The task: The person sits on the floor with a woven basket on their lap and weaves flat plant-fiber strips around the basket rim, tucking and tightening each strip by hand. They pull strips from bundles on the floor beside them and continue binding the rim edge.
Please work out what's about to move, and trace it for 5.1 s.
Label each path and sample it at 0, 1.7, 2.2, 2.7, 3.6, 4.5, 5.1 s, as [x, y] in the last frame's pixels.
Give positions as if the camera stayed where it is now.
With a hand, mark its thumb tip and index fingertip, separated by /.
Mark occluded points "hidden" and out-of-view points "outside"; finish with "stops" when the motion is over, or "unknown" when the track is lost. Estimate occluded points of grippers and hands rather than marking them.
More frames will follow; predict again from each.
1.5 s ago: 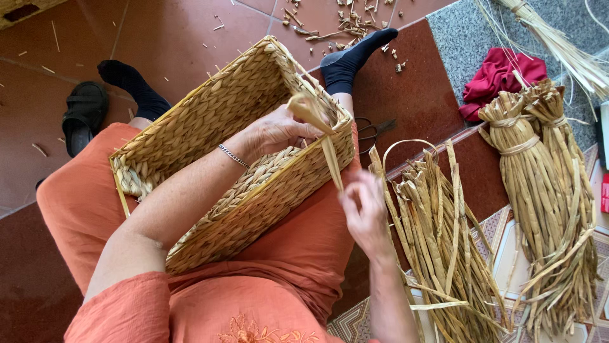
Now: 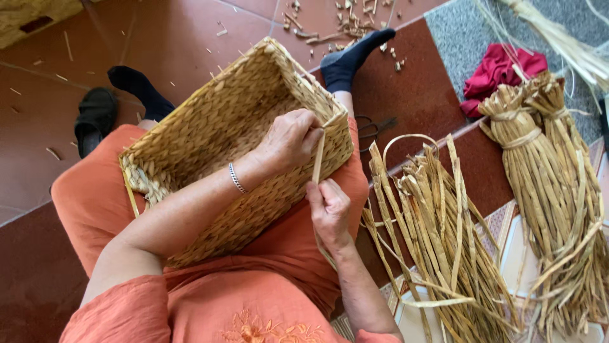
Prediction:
flat plant-fiber strip: [316, 176] hidden [245, 63] [261, 63] [260, 67] [337, 196] [333, 200]
right hand: [310, 183]/[314, 196] [319, 142]/[341, 104] [318, 140]/[341, 103] [317, 141]/[341, 104] [312, 142]/[322, 139] [376, 266]/[375, 271] [349, 223]/[356, 206]

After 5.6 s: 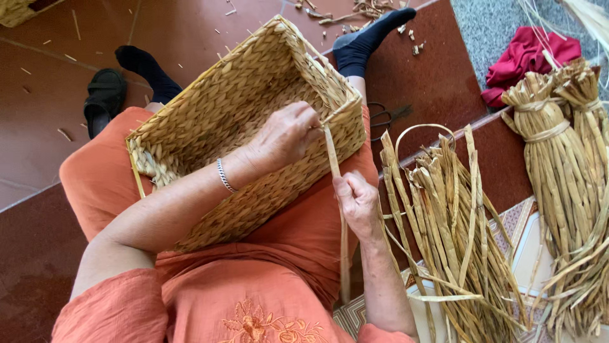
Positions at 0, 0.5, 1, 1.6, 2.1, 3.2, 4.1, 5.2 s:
flat plant-fiber strip: [338, 181] [320, 198] [262, 160] [260, 64] hidden [286, 43] [283, 47] [336, 197]
left hand: [320, 134]/[312, 125] [321, 135]/[323, 122] [305, 89]/[307, 97] [236, 13]/outside unknown
right hand: [335, 178]/[340, 197] [335, 188]/[325, 199] [334, 119]/[355, 87] [328, 130]/[357, 91] [326, 133]/[358, 91] [323, 131]/[359, 92] [318, 133]/[329, 130] [355, 275]/[358, 276]

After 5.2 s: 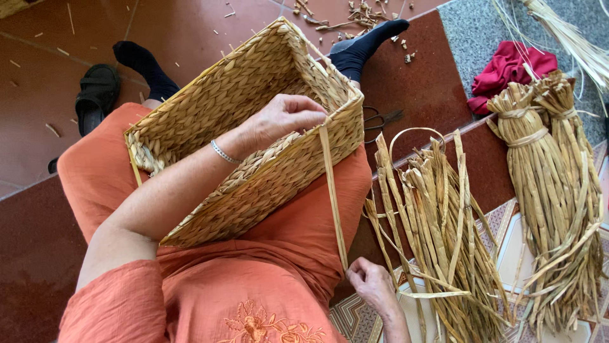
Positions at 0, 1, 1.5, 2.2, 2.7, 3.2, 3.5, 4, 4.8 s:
rectangular woven basket: [245, 133] [246, 137] [249, 134] [256, 129] stops
flat plant-fiber strip: [333, 195] [306, 201] [311, 199] [329, 188] [332, 194] [325, 202] [315, 194] [326, 191] [260, 57]
left hand: [319, 117]/[323, 119] [321, 128]/[315, 126] [274, 175]/[276, 156] [289, 168]/[289, 149] [323, 129]/[335, 92] [325, 122]/[332, 101] [321, 129]/[329, 105] [324, 140]/[332, 116] [242, 27]/[232, 19]
right hand: [350, 274]/[352, 275] [305, 172]/[311, 184] [313, 161]/[314, 170] [328, 153]/[330, 169] [332, 171]/[332, 190] [315, 173]/[322, 183] [348, 104]/[344, 95] [334, 103]/[329, 93] [328, 94]/[327, 92]

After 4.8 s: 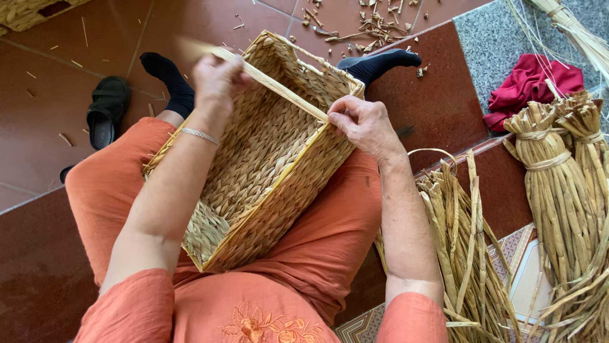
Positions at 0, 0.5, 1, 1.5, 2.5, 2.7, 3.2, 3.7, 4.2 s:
flat plant-fiber strip: [262, 78] [258, 88] [246, 69] [259, 66] [287, 83] [327, 127] [357, 195] [341, 163] [332, 206]
left hand: [244, 47]/[235, 39] [209, 58]/[208, 46] [269, 88]/[280, 102] [321, 122]/[311, 109] [322, 120]/[320, 117] [323, 122]/[321, 120] [324, 127]/[324, 120] [326, 128]/[317, 129] [324, 132]/[315, 132]
right hand: [331, 116]/[330, 113] [328, 129]/[355, 101] [328, 130]/[351, 109] [327, 130]/[335, 129] [343, 146]/[344, 147] [366, 175]/[364, 175] [396, 267]/[397, 266] [348, 177]/[351, 171] [327, 180]/[334, 198]

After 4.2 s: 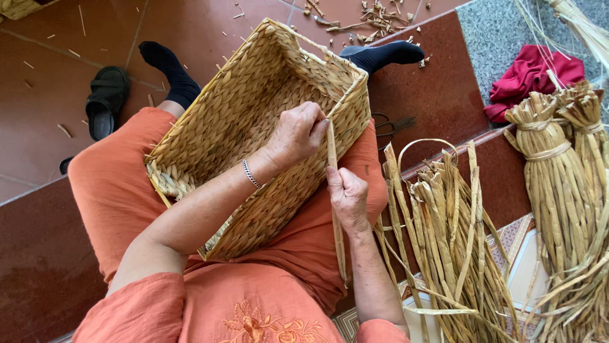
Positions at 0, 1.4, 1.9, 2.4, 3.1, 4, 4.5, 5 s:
rectangular woven basket: [259, 139] [266, 144] [261, 155] [265, 151] [259, 147] [259, 145] [259, 146] [264, 146]
flat plant-fiber strip: [335, 195] [333, 197] [333, 205] [333, 200] [337, 190] [259, 70] [254, 79] [256, 91]
left hand: [327, 121]/[318, 121] [319, 120]/[315, 114] [313, 120]/[310, 114] [317, 120]/[314, 114] [322, 119]/[321, 108] [301, 78]/[313, 87] [254, 54]/[218, 36] [211, 65]/[204, 63]

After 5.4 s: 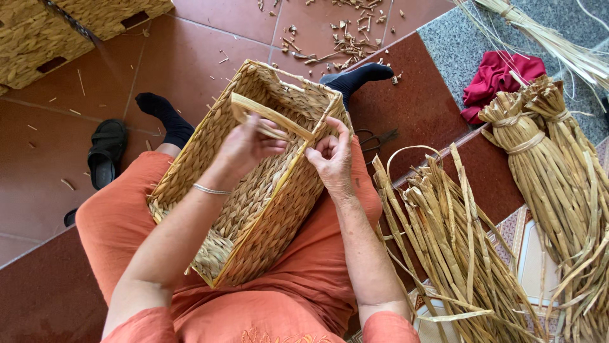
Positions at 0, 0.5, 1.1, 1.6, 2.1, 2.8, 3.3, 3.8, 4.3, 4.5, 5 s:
flat plant-fiber strip: [249, 105] [255, 98] [265, 91] [311, 157] [346, 204] [324, 188] [331, 219] [233, 107] [243, 123] stops
left hand: [257, 108]/[275, 122] [304, 140]/[294, 128] [305, 137]/[306, 130] [308, 141]/[307, 135] [304, 146]/[305, 137] [312, 143]/[305, 145] [311, 149]/[304, 142] [294, 131]/[302, 141] [235, 101]/[222, 97] [221, 96]/[165, 74] [194, 92]/[191, 92]
right hand: [307, 149]/[328, 118] [306, 149]/[312, 147] [309, 152]/[314, 152] [355, 206]/[355, 206] [386, 263]/[388, 263] [319, 186]/[325, 196] [324, 192]/[324, 209] [312, 143]/[312, 124] [307, 151]/[311, 126] stops

